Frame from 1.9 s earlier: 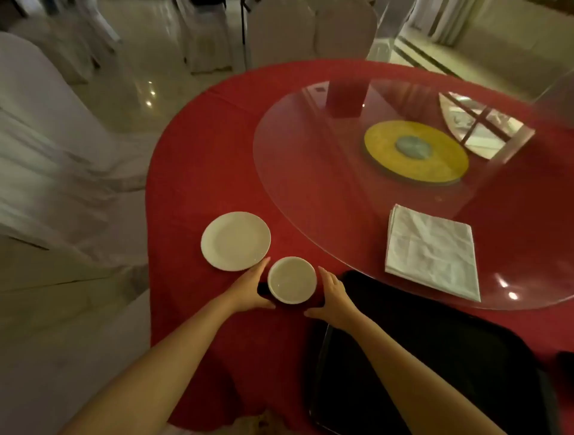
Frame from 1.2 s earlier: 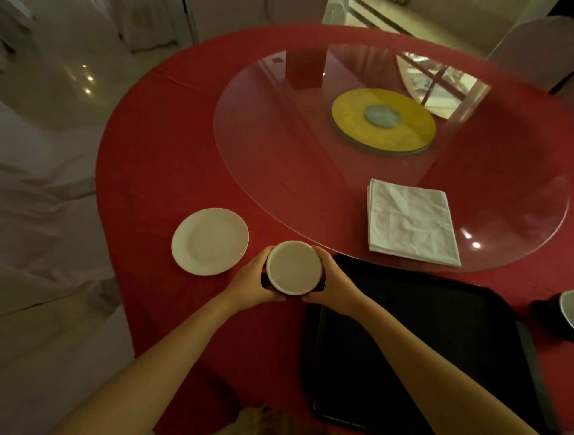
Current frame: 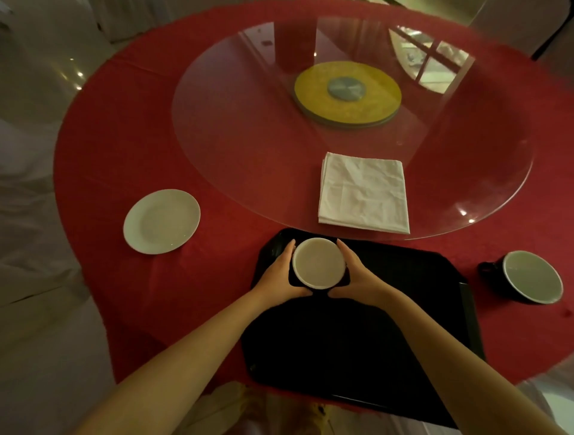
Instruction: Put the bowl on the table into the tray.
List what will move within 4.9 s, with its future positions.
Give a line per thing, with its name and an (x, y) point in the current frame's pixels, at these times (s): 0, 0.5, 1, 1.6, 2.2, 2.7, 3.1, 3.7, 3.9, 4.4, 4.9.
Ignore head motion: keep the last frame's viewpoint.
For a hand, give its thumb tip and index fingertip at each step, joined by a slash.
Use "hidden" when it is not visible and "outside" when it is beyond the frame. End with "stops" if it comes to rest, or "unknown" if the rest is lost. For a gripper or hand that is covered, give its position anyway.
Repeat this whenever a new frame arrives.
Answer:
black cup with white interior: (527, 278) (527, 278) (527, 278) (527, 278) (527, 278) (522, 276) (487, 257) (411, 285) (409, 286) (406, 281) (406, 281)
left hand: (314, 293)/(293, 239) (272, 238)/(270, 228) (294, 214)/(296, 206) (439, 223)/(443, 202) (502, 299)/(520, 249) (502, 294)/(512, 256) (475, 282)/(481, 235) (405, 314)/(403, 268) (403, 317)/(398, 269) (384, 257)/(380, 209) (266, 218)/(253, 181)
right hand: (328, 295)/(338, 239) (301, 242)/(308, 213) (332, 216)/(342, 192) (495, 250)/(515, 217) (529, 322)/(565, 279) (515, 303)/(539, 272) (482, 285)/(500, 246) (414, 316)/(425, 269) (412, 318)/(423, 270) (408, 280)/(415, 231) (305, 219)/(308, 171)

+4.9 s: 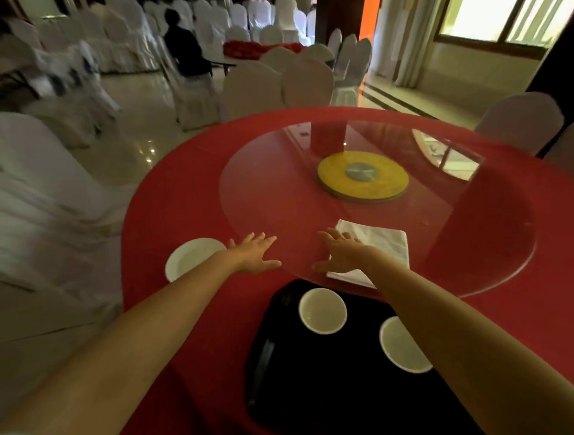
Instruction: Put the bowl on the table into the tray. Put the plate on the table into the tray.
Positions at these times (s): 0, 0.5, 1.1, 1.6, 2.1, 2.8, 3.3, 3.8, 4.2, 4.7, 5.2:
small white plate: (194, 260) (194, 260) (197, 263) (204, 266) (259, 255) (315, 304) (317, 365) (312, 395) (315, 388) (314, 384) (312, 383)
left hand: (280, 262)/(274, 233) (195, 243)/(188, 219) (174, 279)/(169, 262) (173, 265)/(177, 252) (223, 256)/(231, 240) (277, 296)/(280, 273) (278, 353)/(282, 327) (271, 382)/(277, 362) (279, 376)/(283, 365) (283, 364)/(279, 357) (316, 316)/(311, 291)
right hand: (311, 266)/(318, 229) (218, 254)/(229, 219) (207, 280)/(223, 251) (220, 274)/(231, 253) (278, 267)/(287, 242) (343, 323)/(350, 288) (348, 391)/(354, 354) (347, 418)/(355, 376) (349, 410)/(357, 372) (346, 402)/(356, 365) (358, 359)/(368, 327)

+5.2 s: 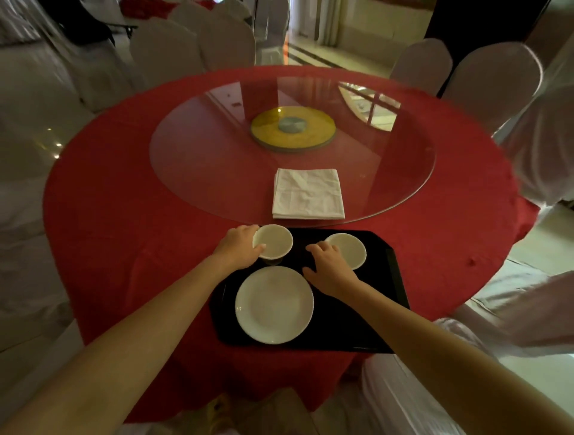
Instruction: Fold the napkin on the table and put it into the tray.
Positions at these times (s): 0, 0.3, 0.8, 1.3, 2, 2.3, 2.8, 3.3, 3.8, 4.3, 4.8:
white cloth napkin: (308, 194) (308, 194) (308, 194) (306, 191) (306, 189) (306, 190) (307, 191) (306, 187) (304, 187) (303, 160) (306, 184)
left hand: (264, 243)/(256, 226) (283, 211)/(274, 182) (297, 203)/(294, 180) (289, 218)/(292, 204) (282, 212)/(282, 213) (280, 213)/(282, 215) (279, 211)/(287, 211) (281, 209)/(285, 203) (277, 201)/(288, 198) (273, 139)/(280, 135) (276, 154)/(279, 156)
right hand: (303, 267)/(308, 243) (321, 229)/(329, 196) (320, 214)/(326, 186) (325, 218)/(323, 206) (330, 218)/(325, 214) (334, 221)/(327, 214) (345, 228)/(340, 222) (337, 224)/(333, 215) (336, 220)/(335, 216) (343, 146)/(343, 146) (339, 153)/(339, 155)

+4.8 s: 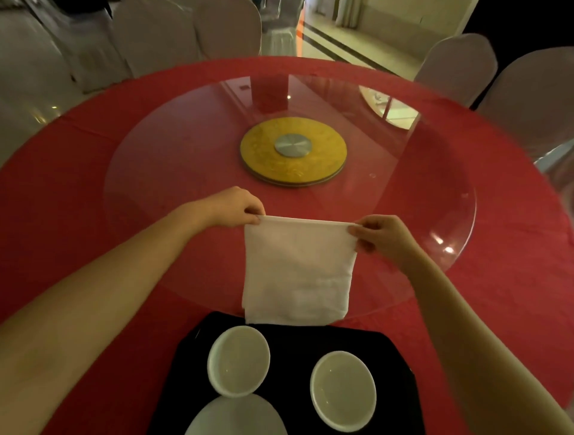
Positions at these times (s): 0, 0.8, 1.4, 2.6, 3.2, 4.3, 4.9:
white cloth napkin: (298, 271) (299, 263) (301, 275) (300, 278) (300, 279) (360, 215) (352, 284)
left hand: (257, 221)/(262, 221) (255, 234)/(259, 233) (259, 297)/(261, 295) (283, 268)/(274, 246) (264, 248)/(259, 228) (359, 187)/(363, 179) (325, 316)/(332, 310)
right hand: (349, 229)/(349, 233) (342, 233)/(339, 229) (348, 293)/(342, 285) (312, 273)/(322, 249) (341, 267)/(354, 248) (391, 205)/(389, 209) (367, 326)/(362, 317)

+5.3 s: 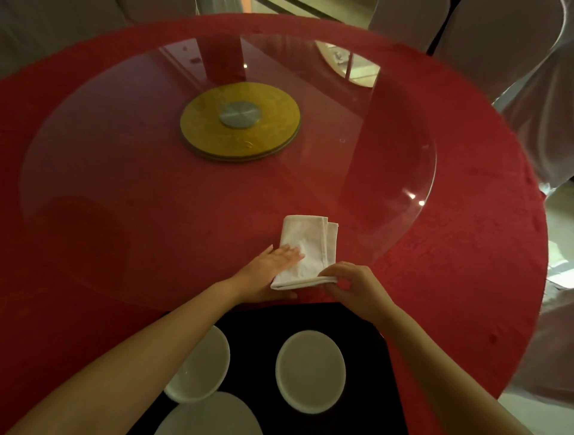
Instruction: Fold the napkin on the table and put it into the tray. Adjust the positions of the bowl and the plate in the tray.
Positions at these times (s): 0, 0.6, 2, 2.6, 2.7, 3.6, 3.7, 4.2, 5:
white cloth napkin: (307, 252) (305, 239) (355, 239) (353, 364) (353, 407) outside outside outside outside
left hand: (299, 291)/(302, 251) (283, 215)/(279, 224) (349, 202)/(354, 217) (317, 327)/(314, 323) (318, 370)/(314, 360) outside/(284, 417) outside/(286, 421) outside outside
right hand: (321, 284)/(317, 279) (319, 219)/(326, 216) (380, 192)/(383, 207) (407, 316)/(393, 351) (405, 355)/(395, 401) outside/(367, 413) outside/(363, 412) outside/(349, 433) outside

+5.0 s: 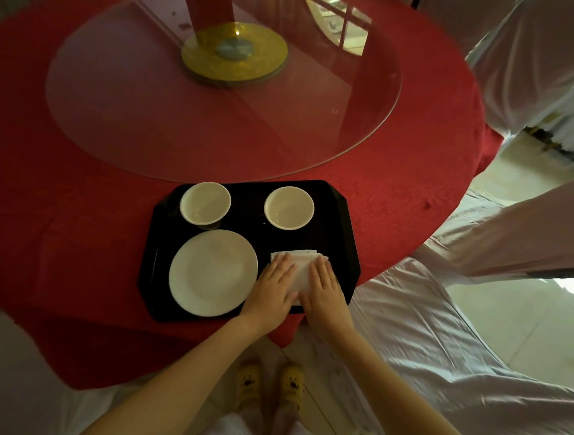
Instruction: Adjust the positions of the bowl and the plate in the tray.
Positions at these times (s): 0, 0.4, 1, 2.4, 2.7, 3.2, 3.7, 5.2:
black cup with white interior: (205, 205) (205, 205) (205, 205) (221, 198) (226, 197) (225, 196) (225, 196) (219, 199)
black cup with white interior: (289, 209) (289, 209) (305, 206) (304, 206) (304, 206) (304, 206) (304, 206) (293, 200)
small white plate: (213, 273) (213, 273) (213, 273) (213, 273) (213, 273) (222, 276) (230, 274) (225, 274)
left hand: (296, 285)/(295, 255) (273, 236)/(264, 196) (291, 223)/(292, 192) (212, 219)/(208, 185) (211, 217)/(202, 182) (183, 259)/(185, 241) (187, 267)/(188, 246) (200, 206)/(192, 200)
right hand: (299, 286)/(315, 257) (302, 236)/(319, 194) (304, 229)/(324, 197) (218, 221)/(240, 186) (224, 219)/(250, 187) (254, 255)/(249, 237) (274, 259)/(276, 235) (310, 203)/(308, 199)

